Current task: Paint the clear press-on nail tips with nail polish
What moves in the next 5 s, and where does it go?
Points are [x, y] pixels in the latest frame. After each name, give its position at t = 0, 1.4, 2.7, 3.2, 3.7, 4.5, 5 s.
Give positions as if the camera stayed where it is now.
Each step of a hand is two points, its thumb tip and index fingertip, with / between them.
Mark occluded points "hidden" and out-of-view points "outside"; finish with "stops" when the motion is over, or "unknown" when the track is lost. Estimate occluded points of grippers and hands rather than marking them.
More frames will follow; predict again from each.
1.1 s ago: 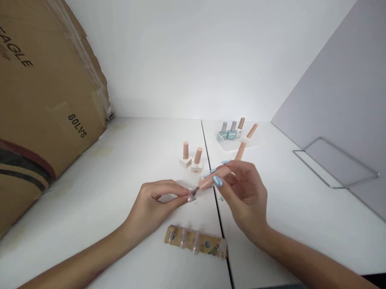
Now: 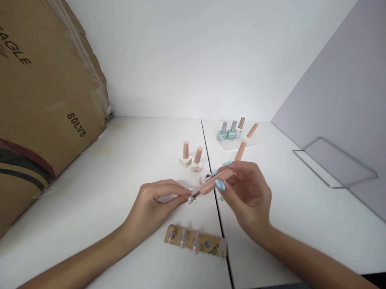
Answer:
nail polish brush with peach cap: [212, 184] [210, 179] [213, 177] [219, 171] [216, 179] [221, 171] [216, 181]
right hand: [220, 182]/[228, 170] [219, 180]/[228, 169] [221, 179]/[230, 168] [226, 175]/[236, 165] [221, 181]/[232, 168] [229, 173]/[238, 164] [224, 178]/[234, 168]

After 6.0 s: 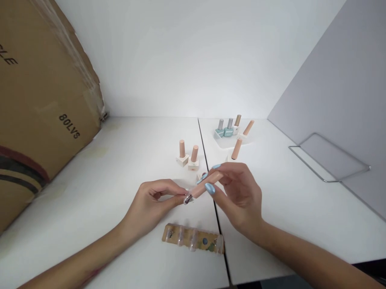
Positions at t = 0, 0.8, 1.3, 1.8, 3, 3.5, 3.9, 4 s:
nail polish brush with peach cap: [204, 185] [202, 190] [204, 184] [208, 174] [203, 187] [204, 185] [203, 187] [206, 180]
right hand: [211, 187]/[220, 173] [209, 190]/[218, 174] [210, 185]/[218, 170] [216, 173]/[223, 163] [211, 183]/[218, 171] [211, 183]/[218, 171] [212, 183]/[219, 171] [213, 178]/[220, 167]

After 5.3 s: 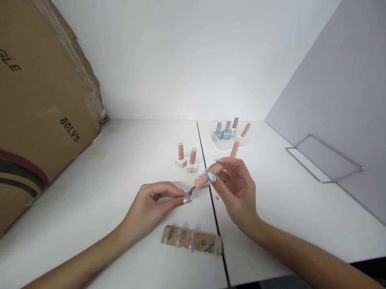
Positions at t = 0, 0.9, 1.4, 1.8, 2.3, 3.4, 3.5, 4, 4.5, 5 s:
nail polish brush with peach cap: [206, 177] [209, 174] [211, 173] [208, 174] [211, 172] [204, 187] [202, 186] [205, 180] [205, 177] [208, 173]
right hand: [213, 177]/[220, 167] [216, 173]/[224, 165] [218, 172]/[227, 165] [215, 173]/[224, 166] [219, 171]/[227, 164] [210, 186]/[219, 174] [209, 186]/[217, 173] [212, 181]/[220, 170] [212, 176]/[220, 166] [213, 174]/[222, 164]

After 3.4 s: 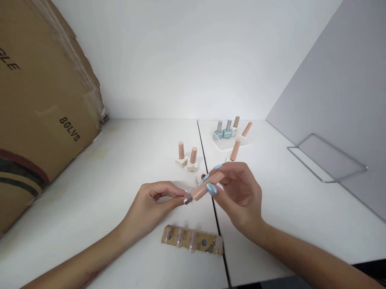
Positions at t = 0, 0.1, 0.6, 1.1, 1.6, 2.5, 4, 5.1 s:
nail polish brush with peach cap: [204, 187] [202, 186] [206, 180] [206, 177] [208, 173] [210, 170] [210, 183] [215, 169]
right hand: [211, 186]/[219, 174] [209, 186]/[217, 173] [212, 180]/[221, 169] [212, 175]/[221, 166] [213, 173]/[222, 164] [218, 169]/[227, 163] [217, 179]/[225, 170] [223, 170]/[232, 162]

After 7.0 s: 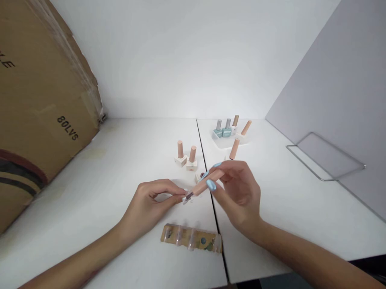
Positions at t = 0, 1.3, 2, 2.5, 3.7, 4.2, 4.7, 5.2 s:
nail polish brush with peach cap: [204, 184] [210, 175] [207, 175] [209, 171] [205, 183] stops
right hand: [211, 182]/[219, 171] [216, 175]/[224, 166] [215, 174]/[222, 165] [214, 173]/[222, 164] [211, 182]/[217, 171] [212, 178]/[219, 168] [211, 177]/[217, 168] [209, 179]/[215, 170]

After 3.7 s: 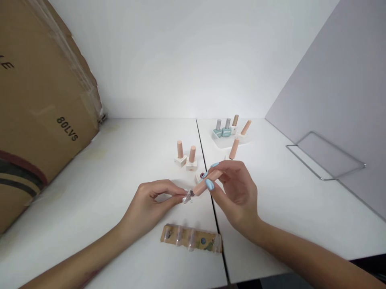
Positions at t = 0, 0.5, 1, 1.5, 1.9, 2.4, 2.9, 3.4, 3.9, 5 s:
nail polish brush with peach cap: [204, 184] [205, 181] [204, 180] [202, 182] [202, 185] [203, 186] [203, 183] [205, 178] [207, 170] [210, 171]
right hand: [210, 182]/[216, 172] [211, 178]/[219, 169] [210, 178]/[216, 168] [208, 180]/[214, 170] [207, 184]/[215, 172] [210, 186]/[217, 174] [210, 181]/[216, 172] [213, 176]/[218, 168] [217, 169]/[224, 163] [219, 168]/[227, 162]

